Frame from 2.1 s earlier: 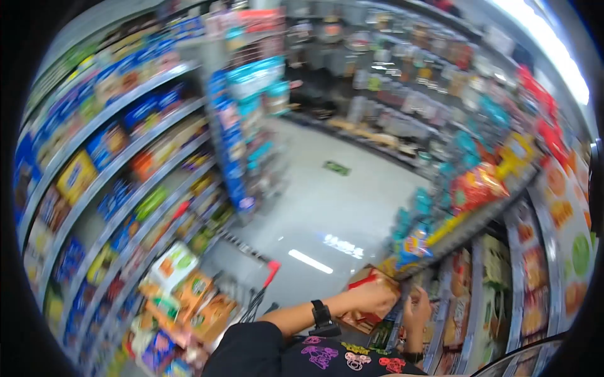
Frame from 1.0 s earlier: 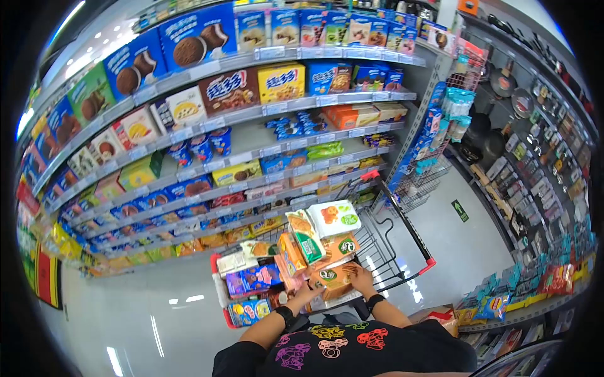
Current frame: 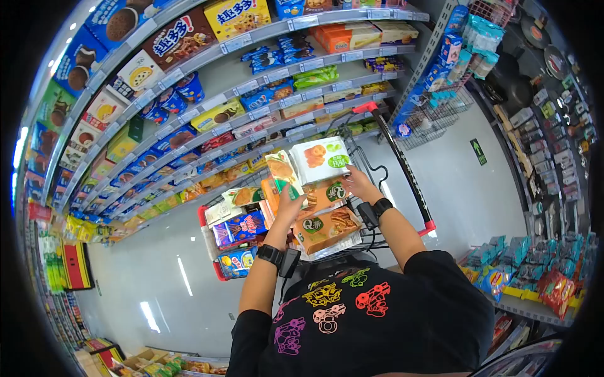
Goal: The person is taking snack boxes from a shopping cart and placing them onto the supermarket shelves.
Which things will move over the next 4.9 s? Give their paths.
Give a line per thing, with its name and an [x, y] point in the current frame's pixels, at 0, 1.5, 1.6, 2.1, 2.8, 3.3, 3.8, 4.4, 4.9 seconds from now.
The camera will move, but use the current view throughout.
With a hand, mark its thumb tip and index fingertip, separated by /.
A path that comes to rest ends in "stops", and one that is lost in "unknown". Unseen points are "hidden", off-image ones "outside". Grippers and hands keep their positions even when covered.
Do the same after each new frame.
white cookie bag with green logo: [320, 158] [318, 154] [317, 154] [316, 153] [311, 183] [271, 235] outside outside outside
left hand: [305, 196]/[290, 186] [309, 210]/[290, 200] [309, 210]/[290, 200] [309, 205]/[293, 199] [305, 201]/[293, 189] [269, 269]/[245, 255] outside outside outside
right hand: [346, 166]/[344, 170] [331, 159]/[331, 168] [329, 161]/[330, 169] [331, 156]/[324, 164] [336, 187]/[329, 177] [301, 240]/[288, 223] [229, 368]/[222, 369] outside outside

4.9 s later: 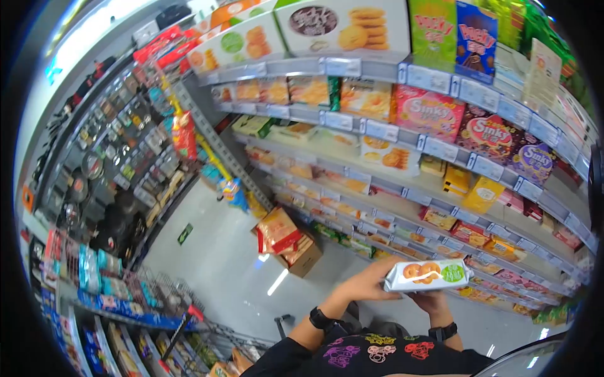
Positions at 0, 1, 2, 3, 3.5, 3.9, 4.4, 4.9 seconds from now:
white cookie bag with green logo: [428, 275] [400, 244] [376, 215] [330, 210] [327, 208] [317, 202] [318, 157] [322, 144]
left hand: [398, 296]/[411, 262] [361, 268]/[366, 230] [350, 219]/[359, 213] [298, 228]/[295, 207] [296, 215]/[290, 200] [286, 209]/[281, 198] [288, 167]/[284, 158] [303, 141]/[298, 129]
right hand: [426, 289]/[417, 266] [417, 274]/[420, 245] [405, 234]/[401, 226] [362, 220]/[358, 210] [340, 225]/[349, 215] [321, 223]/[339, 207] [334, 166]/[346, 157] [342, 140]/[344, 138]

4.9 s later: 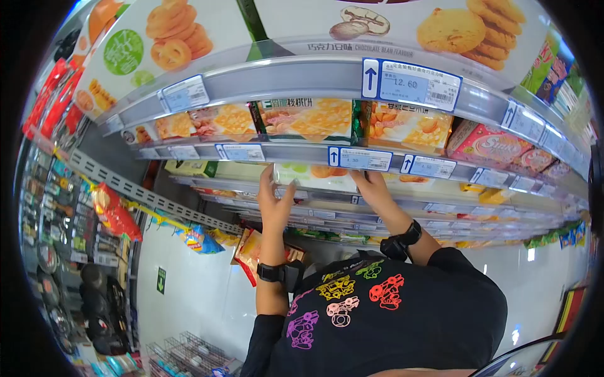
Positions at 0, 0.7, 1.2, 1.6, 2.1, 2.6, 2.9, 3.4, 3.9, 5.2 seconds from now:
white cookie bag with green logo: [315, 176] [321, 173] [330, 174] [333, 174] [330, 170] [337, 171] [337, 171] hidden hidden hidden
left hand: [290, 183]/[275, 166] [302, 173]/[288, 155] [302, 195]/[290, 167] [309, 211]/[303, 185] [315, 202]/[305, 181] [341, 226]/[331, 209] [417, 276]/[425, 267] [460, 322]/[470, 322] [478, 327]/[484, 329] outside
right hand: [350, 170]/[348, 163] [352, 179]/[361, 169] [353, 204]/[370, 186] [348, 232]/[363, 211] [338, 210]/[365, 186] [344, 256]/[346, 236] unknown

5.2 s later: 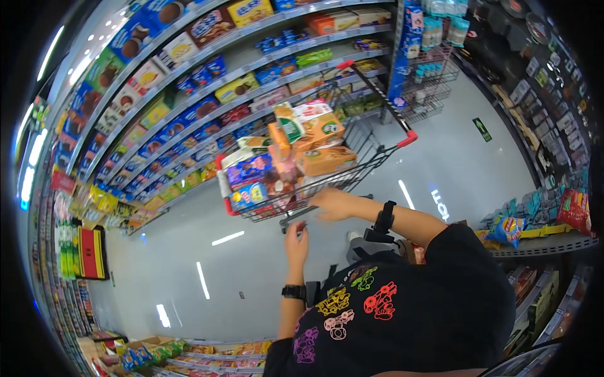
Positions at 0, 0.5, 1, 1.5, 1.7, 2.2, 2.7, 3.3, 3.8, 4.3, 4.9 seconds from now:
green and white biscuit pack: [288, 123] [288, 123] [286, 120] [287, 119] [287, 114] [279, 85] [255, 84] [237, 92] [281, 92] [388, 151] [469, 267]
left hand: [305, 230]/[302, 223] [320, 177]/[317, 171] [286, 134]/[276, 129] [292, 129]/[290, 124] [294, 123]/[292, 117] [275, 92]/[277, 91] [254, 82]/[255, 76] [240, 97]/[239, 83] [282, 99]/[288, 74] [381, 172]/[406, 144] [458, 262]/[482, 263]
right hand: [320, 217]/[312, 208] [350, 162]/[349, 154] [306, 128]/[307, 124] [293, 124]/[296, 120] [292, 118]/[295, 106] [283, 91]/[279, 77] [270, 88]/[267, 64] [258, 97]/[251, 68] [303, 103]/[304, 74] [398, 187]/[425, 168] [459, 270]/[490, 278]

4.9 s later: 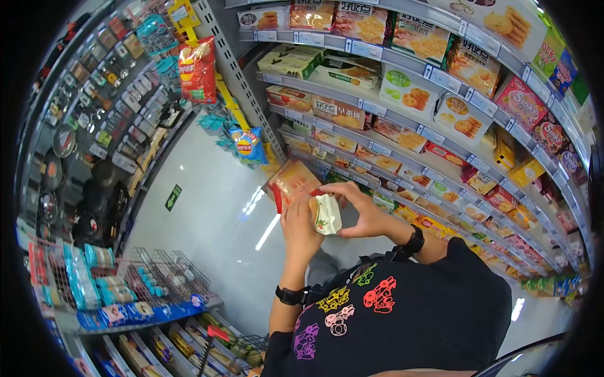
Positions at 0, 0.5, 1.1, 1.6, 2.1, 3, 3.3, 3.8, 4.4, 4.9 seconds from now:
green and white biscuit pack: [325, 214] [315, 142] [342, 93] [344, 76] [341, 75] [345, 77] [346, 79] [339, 72] stops
left hand: [323, 222]/[310, 197] [292, 176]/[289, 144] [309, 103]/[312, 80] [314, 74]/[321, 55] [315, 74]/[321, 56] [329, 69]/[324, 65] [330, 73]/[326, 66] [312, 87]/[314, 71] [284, 247]/[283, 249] [301, 241]/[304, 242]
right hand: [338, 234]/[327, 193] [334, 137]/[338, 116] [363, 102]/[377, 86] [360, 83]/[373, 73] [360, 88]/[371, 76] [356, 83]/[362, 73] [356, 84]/[360, 75] [351, 91]/[353, 77] [333, 177]/[332, 173] [342, 190]/[344, 189]

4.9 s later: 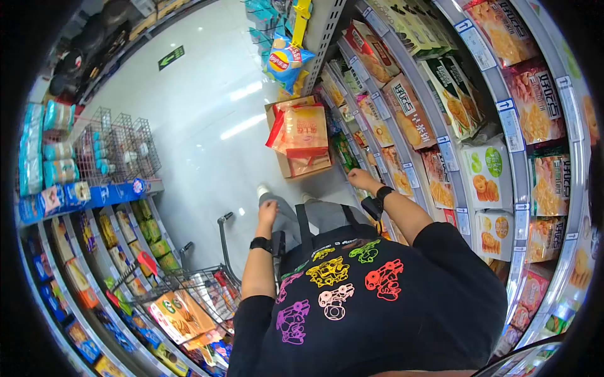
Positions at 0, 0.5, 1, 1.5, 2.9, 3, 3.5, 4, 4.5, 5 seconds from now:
green and white biscuit pack: hidden hidden [206, 356] [206, 356] [205, 357] [205, 357] [203, 370] outside outside outside
left hand: [274, 202]/[276, 203] [267, 272]/[268, 270] [242, 340]/[239, 336] [232, 349]/[229, 347] [207, 360]/[211, 356] [207, 360]/[212, 357] outside outside outside outside
right hand: [348, 180]/[350, 179] [306, 191]/[310, 191] [220, 308]/[220, 305] [195, 339]/[193, 336] [207, 356]/[199, 353] [209, 354]/[200, 351] [199, 354]/[204, 353] [189, 371]/[192, 370] outside outside

